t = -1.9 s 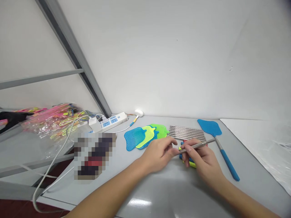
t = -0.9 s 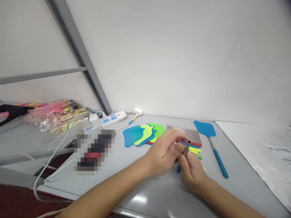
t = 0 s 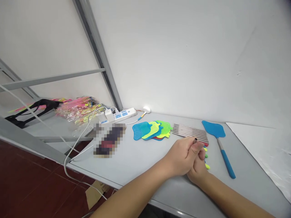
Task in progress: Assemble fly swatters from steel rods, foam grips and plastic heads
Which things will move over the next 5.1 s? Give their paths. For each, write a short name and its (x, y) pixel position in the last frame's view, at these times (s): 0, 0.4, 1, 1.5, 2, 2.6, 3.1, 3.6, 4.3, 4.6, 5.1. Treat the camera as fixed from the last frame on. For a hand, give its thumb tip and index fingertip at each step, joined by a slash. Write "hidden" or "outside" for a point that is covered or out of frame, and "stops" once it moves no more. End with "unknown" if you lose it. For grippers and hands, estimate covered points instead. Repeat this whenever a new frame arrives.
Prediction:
telescopic steel rod: (195, 141) (190, 142) (182, 141) (174, 146) (173, 145) (173, 147) (177, 136) (196, 129) (183, 134) (173, 139) (170, 143)
blue foam grip: hidden hidden (186, 152) (184, 157) (183, 157) (184, 157) (183, 152) (195, 146) (187, 146) (180, 151) (178, 154)
blue plastic swatter head: (141, 130) (141, 130) (141, 130) (141, 130) (140, 135) (141, 134) (158, 153) (172, 126) (162, 121) (154, 116) (153, 116)
left hand: (203, 143)/(202, 158) (198, 143)/(201, 158) (161, 101)/(162, 112) (146, 117)/(144, 119) (149, 120)/(144, 122) (148, 117)/(143, 125) (172, 131)/(162, 137) (168, 127)/(172, 130) (166, 126)/(168, 129) (159, 120)/(161, 123) (158, 121)/(160, 121)
right hand: (184, 154)/(180, 145) (184, 155)/(177, 148) (179, 150)/(177, 149) (175, 155)/(173, 153) (176, 154)/(173, 153) (175, 157)/(173, 154) (171, 145)/(173, 150) (185, 132)/(185, 139) (178, 138)/(175, 145) (172, 145)/(168, 153) (170, 149)/(167, 158)

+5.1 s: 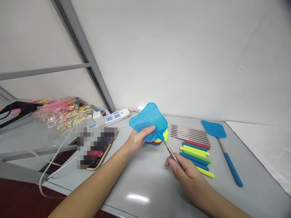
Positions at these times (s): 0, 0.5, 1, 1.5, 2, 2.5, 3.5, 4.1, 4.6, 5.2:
telescopic steel rod: (170, 151) (171, 150) (172, 152) (174, 153) (166, 144) (171, 152) (164, 141) (162, 135) (166, 135) (142, 131)
blue foam grip: (180, 165) (186, 176) (196, 192) (200, 192) (182, 172) (184, 184) (194, 184) (192, 190) (190, 194) (189, 202)
blue plastic swatter head: (149, 122) (150, 121) (154, 121) (154, 121) (149, 117) (160, 125) (140, 109) (143, 101) (149, 98) (109, 89)
left hand: (154, 127)/(157, 125) (161, 132)/(161, 136) (164, 132)/(160, 139) (164, 133)/(161, 140) (157, 124)/(153, 129) (172, 143)/(175, 151) (153, 118)/(157, 127) (159, 124)/(164, 135) (170, 135)/(173, 148) (131, 108)/(133, 116)
right hand: (170, 159)/(167, 169) (171, 158)/(175, 168) (172, 158)/(179, 175) (177, 158)/(186, 177) (172, 152)/(169, 165) (172, 153)/(168, 166) (173, 149)/(175, 167) (172, 151)/(172, 170) (172, 150)/(173, 169) (165, 165)/(171, 185)

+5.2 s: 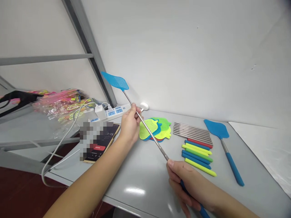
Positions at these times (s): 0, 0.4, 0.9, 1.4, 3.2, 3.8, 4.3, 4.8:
telescopic steel rod: (146, 127) (145, 129) (151, 122) (145, 121) (235, 172) (229, 169) (193, 142) (171, 123)
blue foam grip: (193, 199) (200, 201) (202, 203) (210, 203) hidden hidden outside (234, 168)
blue plastic swatter head: (115, 81) (109, 85) (120, 73) (103, 73) (129, 106) (136, 105) (145, 110) (142, 105)
left hand: (136, 103)/(138, 111) (130, 101)/(134, 109) (155, 118)/(161, 132) (141, 110)/(148, 121) (130, 107)/(145, 107) (141, 108)/(148, 109) (153, 114)/(161, 116) (149, 109)/(156, 111)
right hand: (169, 161)/(175, 182) (170, 164)/(179, 185) (173, 157)/(175, 173) (173, 157)/(180, 178) unknown

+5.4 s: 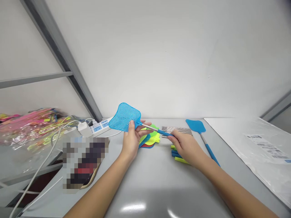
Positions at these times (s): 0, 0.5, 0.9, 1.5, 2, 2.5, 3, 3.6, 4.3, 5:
telescopic steel rod: (151, 128) (216, 129) (216, 139) (214, 137) (214, 138) hidden hidden hidden (214, 140) (214, 140)
blue foam grip: (166, 134) (224, 143) (221, 149) (217, 150) (217, 153) (218, 158) stops
blue plastic swatter head: (125, 117) (206, 111) (210, 126) (211, 125) (211, 126) stops
telescopic steel rod: hidden hidden hidden hidden hidden (177, 128) (173, 128) (193, 108) (197, 136) (193, 134)
neon yellow foam grip: (181, 160) (181, 160) (181, 160) (181, 160) (181, 160) (181, 160) (181, 160) (183, 169) (167, 152) (164, 151)
left hand: (135, 121)/(143, 121) (151, 131)/(155, 128) (153, 134)/(156, 132) (152, 134)/(155, 134) (151, 134)/(154, 136) (183, 171)/(184, 161) (187, 178)/(179, 168) (181, 175)/(177, 168) (172, 154)/(172, 154) (171, 154)/(167, 157)
right hand: (169, 137)/(174, 144) (221, 145)/(220, 141) (221, 149)/(221, 147) (216, 146)/(217, 144) (216, 147)/(216, 144) (191, 131)/(190, 133) (174, 126)/(173, 128) (188, 115)/(186, 113) (197, 131)/(192, 133) (194, 130)/(190, 134)

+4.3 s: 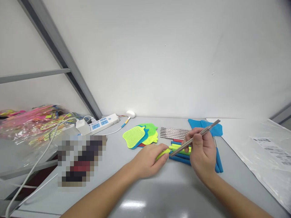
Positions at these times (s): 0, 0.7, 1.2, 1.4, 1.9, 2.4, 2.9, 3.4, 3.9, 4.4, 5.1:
telescopic steel rod: (195, 138) (191, 136) (192, 137) (192, 139) (177, 145) (179, 144) (169, 138) (170, 134) (169, 136) (168, 140) (158, 146)
neon yellow foam grip: (163, 154) (160, 153) (159, 153) (158, 153) (158, 155) (165, 161) (164, 160) hidden hidden hidden hidden
left hand: (168, 155)/(169, 155) (167, 155)/(163, 158) (166, 156)/(162, 158) (165, 155)/(162, 157) (165, 156)/(165, 160) (152, 141)/(157, 134) (164, 136)/(172, 135) (177, 135)/(186, 149) (175, 136)/(186, 149) (174, 142)/(183, 151) (138, 115)/(138, 117)
right hand: (195, 133)/(190, 135) (192, 132)/(188, 135) (192, 134)/(188, 136) (191, 135)/(186, 137) (166, 150)/(164, 153) (170, 149)/(170, 154) (164, 144)/(165, 152) (166, 146)/(158, 143) (165, 148)/(157, 143) (165, 151)/(157, 146) (161, 158)/(158, 158)

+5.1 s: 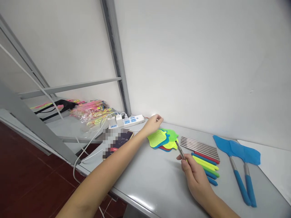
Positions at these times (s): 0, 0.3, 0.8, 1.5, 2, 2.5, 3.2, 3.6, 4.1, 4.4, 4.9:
telescopic steel rod: (180, 150) (176, 155) (173, 161) (183, 149) (198, 136) (188, 143) (184, 146) (185, 147) (184, 147) (188, 147) (188, 149)
neon yellow foam grip: hidden (184, 164) (185, 168) (195, 159) (202, 152) hidden hidden hidden hidden hidden hidden
neon yellow plastic swatter head: (157, 138) (158, 137) (158, 138) (166, 139) (178, 150) (170, 133) (162, 132) (162, 132) (164, 133) (167, 135) (168, 136)
left hand: (164, 119)/(163, 120) (162, 131)/(159, 128) (162, 131)/(155, 128) (166, 127)/(161, 132) (177, 134)/(176, 139) (170, 128)/(173, 130) (164, 128)/(165, 128) (163, 128)/(164, 127) (166, 130)/(167, 131) (169, 131)/(170, 132) (171, 134)/(172, 133)
right hand: (182, 161)/(178, 161) (178, 163)/(180, 170) (178, 168)/(179, 172) (188, 158)/(189, 161) (193, 148)/(195, 158) (194, 149)/(200, 160) (191, 152)/(197, 161) (191, 152)/(197, 161) (193, 153)/(197, 159) (196, 152)/(197, 154) (194, 154)/(200, 162)

